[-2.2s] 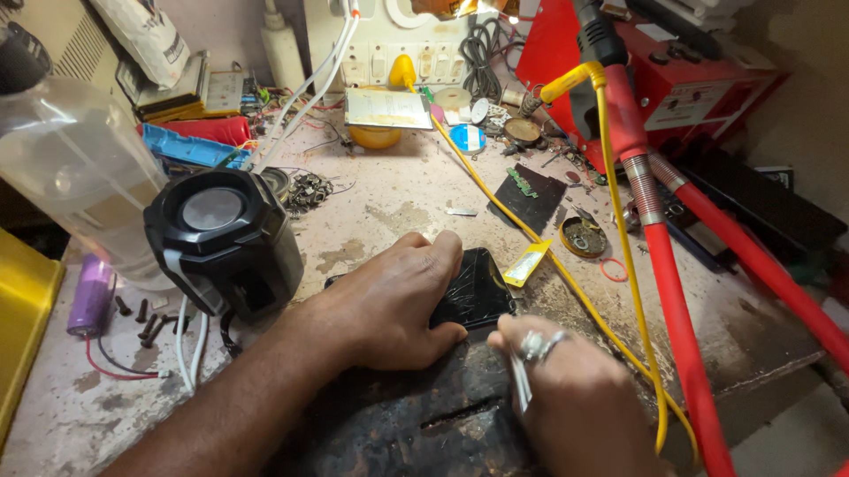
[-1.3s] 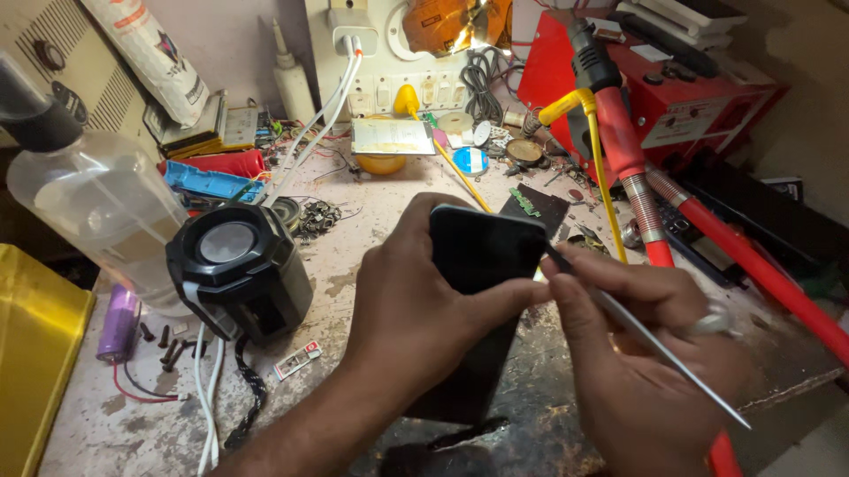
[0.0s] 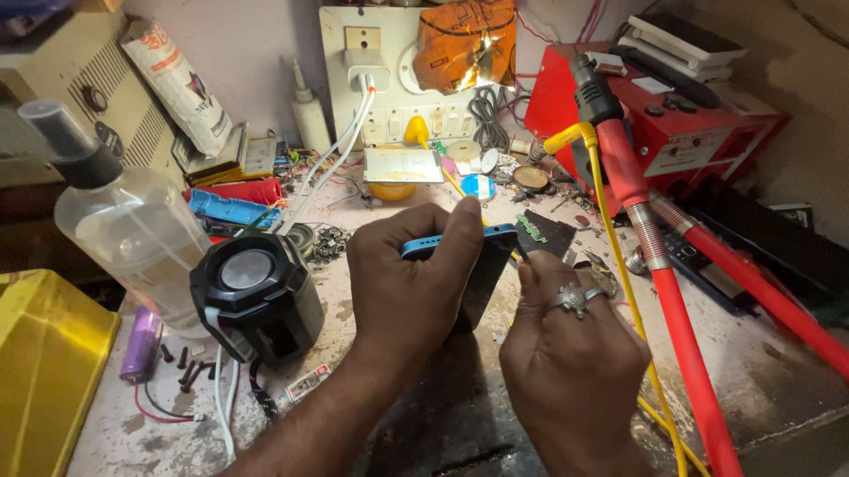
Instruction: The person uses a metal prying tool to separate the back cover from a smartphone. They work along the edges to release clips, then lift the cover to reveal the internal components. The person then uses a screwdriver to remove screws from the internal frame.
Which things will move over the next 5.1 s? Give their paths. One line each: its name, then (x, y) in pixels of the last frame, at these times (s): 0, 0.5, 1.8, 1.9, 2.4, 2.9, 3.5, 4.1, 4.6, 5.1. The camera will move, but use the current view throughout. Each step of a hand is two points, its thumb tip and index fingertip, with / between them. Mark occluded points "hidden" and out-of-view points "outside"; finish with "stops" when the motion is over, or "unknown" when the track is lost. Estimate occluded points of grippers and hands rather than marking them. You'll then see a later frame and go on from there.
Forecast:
blue smartphone with black screen: (464, 278) (463, 299) (497, 315) (497, 321) (493, 314) (502, 307) (502, 284) (509, 292) (519, 296) (521, 290)
thin metal prying tool: (527, 265) hidden hidden hidden hidden hidden hidden hidden hidden (617, 280)
left hand: (474, 203)/(471, 253) (446, 202)/(459, 257) (482, 229)/(474, 281) (484, 230)/(479, 283) (493, 237)/(479, 267) (524, 247)/(503, 260) (525, 209)/(510, 245) (530, 220)/(515, 255) (539, 198)/(519, 229) (595, 328)/(482, 215)
right hand: (526, 268)/(533, 254) (513, 252)/(515, 236) (543, 265)/(553, 255) (544, 262)/(557, 255) (538, 266)/(547, 256) (554, 257)/(566, 261) (553, 267)/(562, 259) (551, 276)/(564, 257) (586, 283)/(589, 262) (572, 292)/(569, 251)

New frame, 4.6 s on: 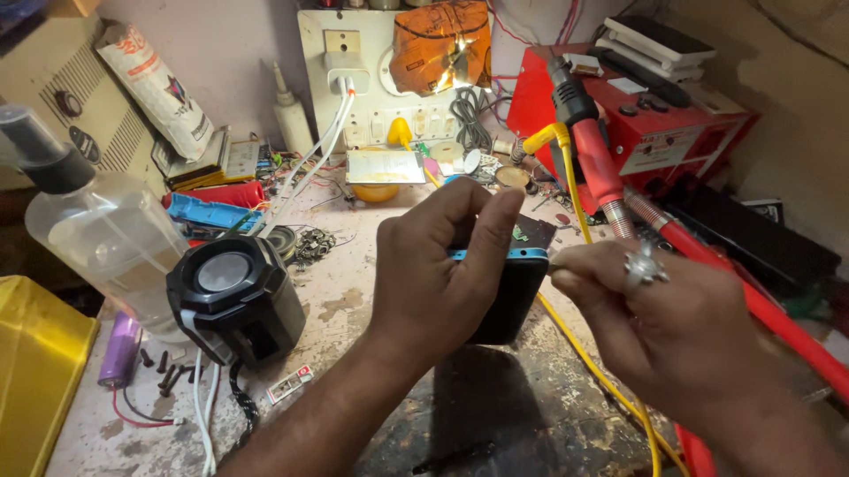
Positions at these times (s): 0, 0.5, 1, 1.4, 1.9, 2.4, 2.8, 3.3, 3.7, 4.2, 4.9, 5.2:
blue smartphone with black screen: (499, 294) (501, 288) (500, 290) (483, 279) (494, 285) (500, 290) (505, 290) (504, 298) (486, 300) (479, 303) (478, 309) (474, 311)
left hand: (515, 197)/(498, 228) (573, 324)/(462, 215) (557, 302)/(458, 229) (547, 280)/(452, 224) (550, 296)/(475, 206) (560, 313)/(517, 231) (559, 312)/(509, 235) (562, 322)/(517, 245) (554, 316)/(495, 259) (548, 311)/(492, 265) (542, 318)/(499, 271) (522, 322)/(504, 274)
right hand: (564, 280)/(567, 259) (553, 290)/(550, 249) (588, 297)/(570, 233) (558, 279)/(556, 213) (614, 284)/(595, 224) (577, 299)/(568, 247) (589, 304)/(583, 261) (585, 310)/(573, 259) (561, 298)/(556, 265) (555, 297)/(562, 303) (563, 294)/(567, 290) (565, 290)/(560, 272)

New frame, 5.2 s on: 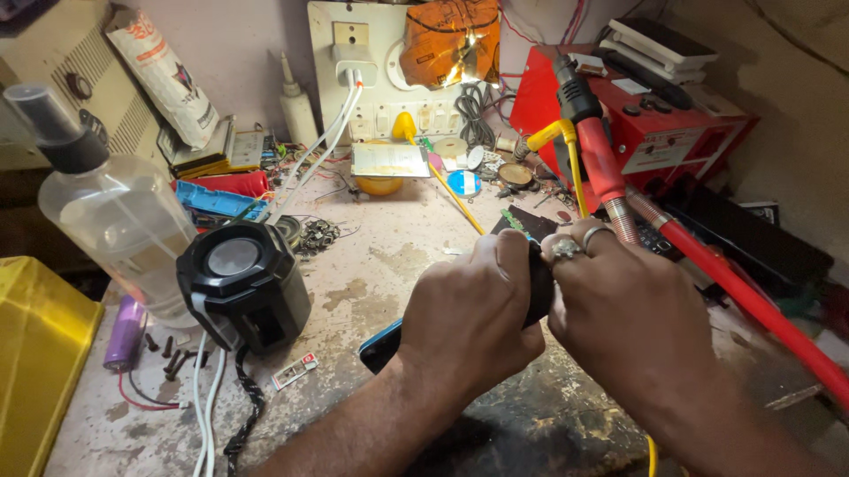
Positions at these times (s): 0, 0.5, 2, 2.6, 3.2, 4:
blue smartphone with black screen: (475, 305) (477, 317) (447, 325) (442, 338) (445, 333) (425, 323)
thin metal prying tool: hidden hidden (614, 315) (630, 358) (613, 351) hidden
left hand: (522, 317)/(505, 269) (536, 332)/(517, 277) (504, 360)/(506, 292) (499, 360)/(533, 266) (491, 389)/(534, 287) (485, 367)/(457, 303)
right hand: (565, 286)/(561, 268) (587, 293)/(567, 259) (561, 308)/(559, 292) (559, 347)/(565, 341) (549, 339)/(547, 330) (535, 334)/(528, 300)

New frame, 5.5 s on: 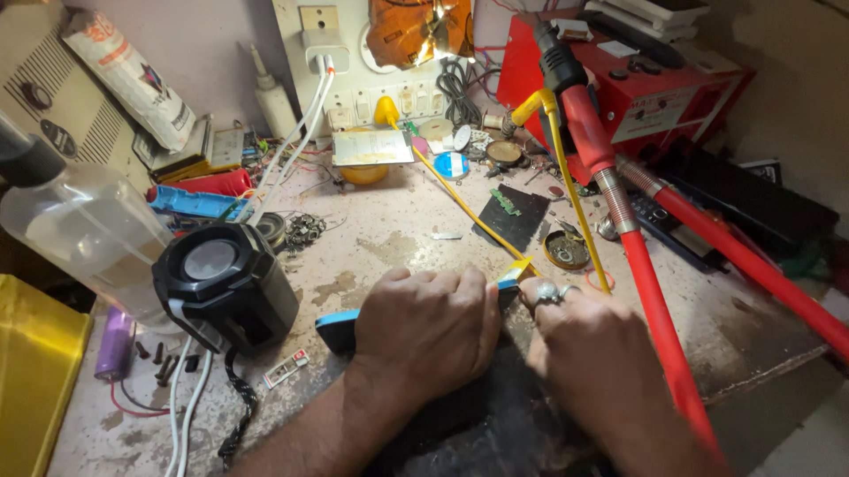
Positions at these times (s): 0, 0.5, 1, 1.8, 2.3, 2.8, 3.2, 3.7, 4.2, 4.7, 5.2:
blue smartphone with black screen: (418, 315) (417, 311) (425, 311) (419, 313) (435, 319) (437, 313) (439, 312) (455, 310) (486, 296) (485, 297) (484, 307)
thin metal prying tool: hidden (581, 329) hidden hidden hidden (597, 345) (603, 331) (610, 315) (618, 298) hidden hidden
left hand: (495, 289)/(465, 307) (512, 338)/(459, 292) (521, 337)/(466, 295) (506, 344)/(458, 293) (505, 361)/(445, 310) (493, 357)/(452, 295) (468, 341)/(399, 279) (476, 337)/(433, 287) (464, 306)/(423, 258) (451, 297)/(428, 264) (425, 244)/(430, 278)
right hand: (541, 329)/(526, 292) (546, 312)/(546, 301) (554, 322)/(531, 278) (560, 325)/(534, 277) (550, 308)/(543, 271) (546, 302)/(547, 285) (553, 306)/(552, 293) (573, 297)/(539, 267) (564, 297)/(562, 280) (569, 292)/(549, 274) (560, 298)/(543, 275)

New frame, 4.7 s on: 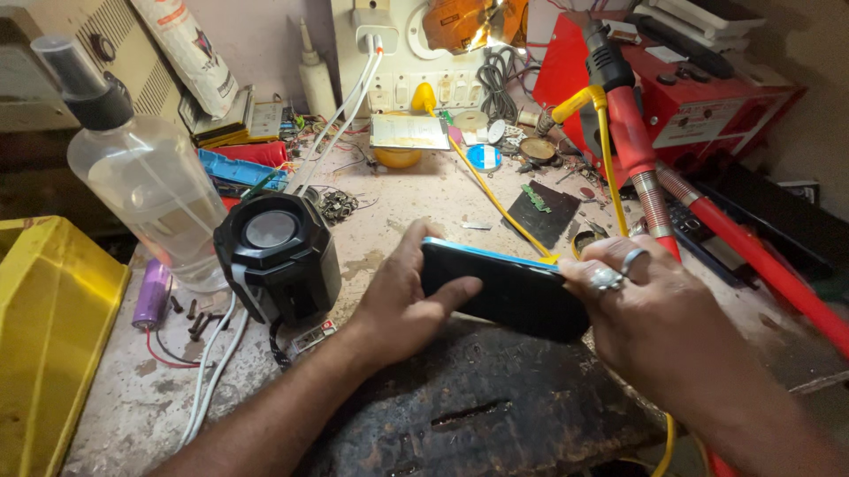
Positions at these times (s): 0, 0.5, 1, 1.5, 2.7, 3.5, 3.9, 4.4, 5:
blue smartphone with black screen: (504, 291) (504, 300) (508, 301) (518, 312) (502, 316) (498, 311) (496, 306) (508, 314) (527, 294)
thin metal prying tool: hidden hidden hidden (621, 307) (585, 317) hidden hidden hidden hidden
left hand: (470, 288)/(450, 254) (451, 232)/(452, 267) (433, 228)/(428, 273) (433, 240)/(426, 279) (436, 230)/(433, 268) (447, 231)/(452, 271) (451, 232)/(459, 267) (436, 219)/(447, 275) (446, 228)/(461, 281)
right hand: (591, 294)/(572, 273) (581, 298)/(566, 274) (571, 297)/(567, 283) (580, 311)/(574, 297) (549, 307)/(551, 284) (527, 303)/(505, 272) (516, 301)/(501, 282) (531, 309)/(514, 276) (497, 308)/(505, 305)

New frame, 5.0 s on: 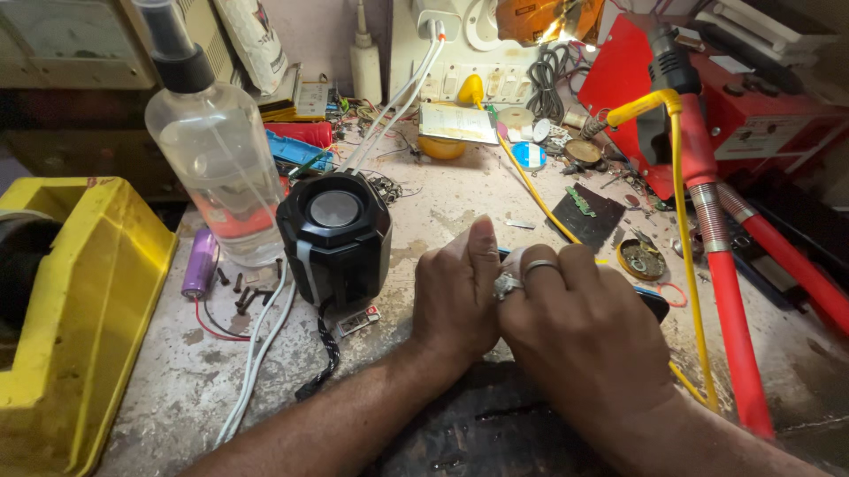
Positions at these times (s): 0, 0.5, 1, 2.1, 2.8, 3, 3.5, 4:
blue smartphone with black screen: (564, 298) (554, 308) (559, 313) (565, 310) (558, 263) (567, 247) (546, 254) (537, 280)
thin metal prying tool: hidden hidden hidden (673, 220) (691, 258) hidden hidden hidden
left hand: (487, 224)/(494, 279) (495, 227)/(496, 270) (494, 234)/(495, 279) (477, 213)/(471, 265) (463, 219)/(496, 245) (508, 218)/(518, 222) (569, 269)/(563, 167) (564, 248)/(571, 171)
right hand: (534, 309)/(542, 307) (569, 277)/(551, 263) (560, 270)/(548, 264) (663, 236)/(639, 201) (603, 307)/(665, 188) (606, 283)/(649, 168) (550, 291)/(587, 180) (591, 255)/(583, 231)

